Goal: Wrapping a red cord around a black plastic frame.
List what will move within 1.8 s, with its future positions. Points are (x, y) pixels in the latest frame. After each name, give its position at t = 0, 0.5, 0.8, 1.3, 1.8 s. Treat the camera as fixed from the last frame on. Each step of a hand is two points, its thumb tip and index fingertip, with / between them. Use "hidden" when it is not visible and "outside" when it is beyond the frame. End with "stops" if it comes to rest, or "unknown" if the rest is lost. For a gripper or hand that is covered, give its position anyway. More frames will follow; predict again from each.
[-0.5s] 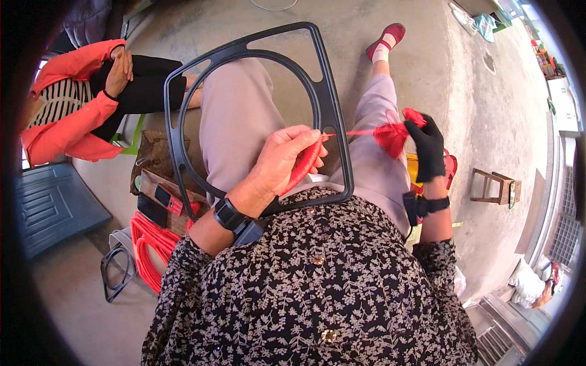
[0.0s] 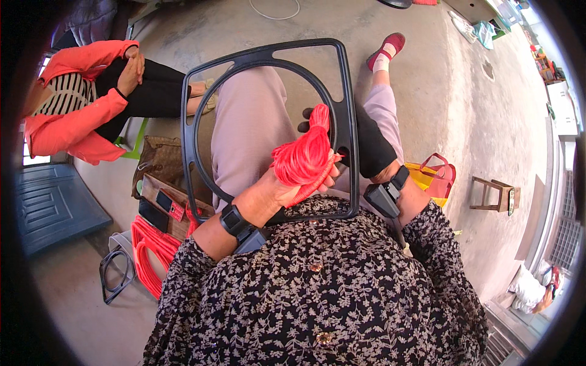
black plastic frame: (269, 133) (261, 134) (263, 132) (263, 131) (257, 133)
bundle of red cord: (304, 156) (337, 183) (335, 182) (387, 157) (439, 154)
left hand: (323, 150)/(336, 158) (321, 146)/(325, 149) (319, 143)/(323, 149) (318, 141)/(322, 149) (315, 138)/(323, 145)
right hand: (335, 115)/(314, 112) (335, 176)/(330, 170) (343, 164)/(327, 163) (403, 141)/(383, 135) (453, 142)/(441, 136)

